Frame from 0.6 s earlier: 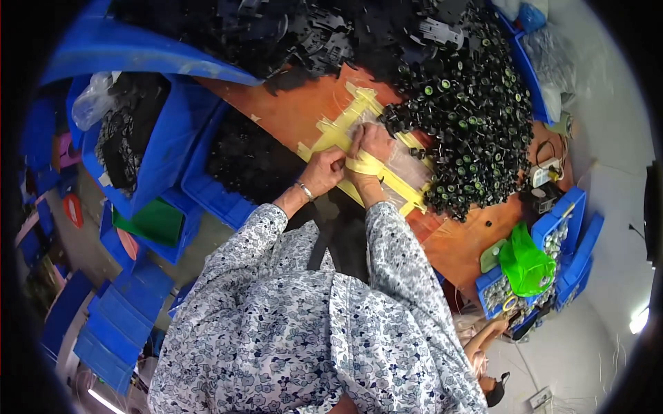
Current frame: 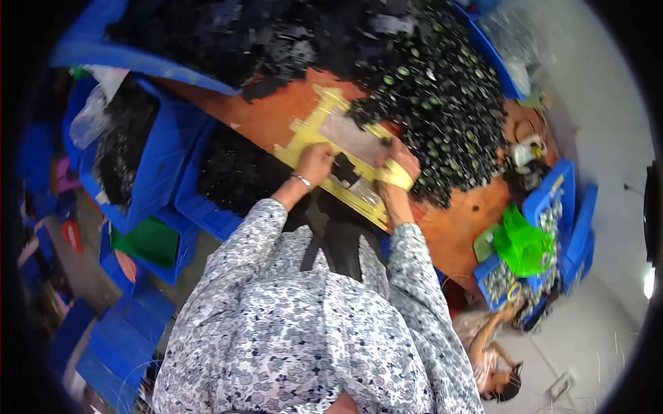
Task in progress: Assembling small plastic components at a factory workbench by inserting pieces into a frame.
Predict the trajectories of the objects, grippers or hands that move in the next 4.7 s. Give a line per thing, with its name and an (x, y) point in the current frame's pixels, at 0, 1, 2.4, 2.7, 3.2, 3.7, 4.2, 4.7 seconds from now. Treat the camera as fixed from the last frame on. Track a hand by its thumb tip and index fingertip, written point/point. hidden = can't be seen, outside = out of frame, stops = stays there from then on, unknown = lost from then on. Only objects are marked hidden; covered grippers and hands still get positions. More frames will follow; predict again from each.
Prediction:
flat black plastic frame: hidden hidden (342, 144) (346, 145) (346, 148) (342, 152) (328, 154) (315, 156)
left hand: (331, 156)/(330, 154) (263, 156)/(241, 133) (331, 140)/(330, 135) (335, 147)/(334, 138) (344, 158)/(341, 142) (337, 157)/(337, 144) (331, 157)/(335, 144) (306, 161)/(301, 140)
right hand: (386, 153)/(393, 140) (382, 152)/(383, 139) (347, 154)/(350, 147) (350, 154)/(352, 147) (354, 161)/(352, 151) (346, 141)/(348, 135) (331, 129)/(337, 130) (354, 128)/(362, 123)

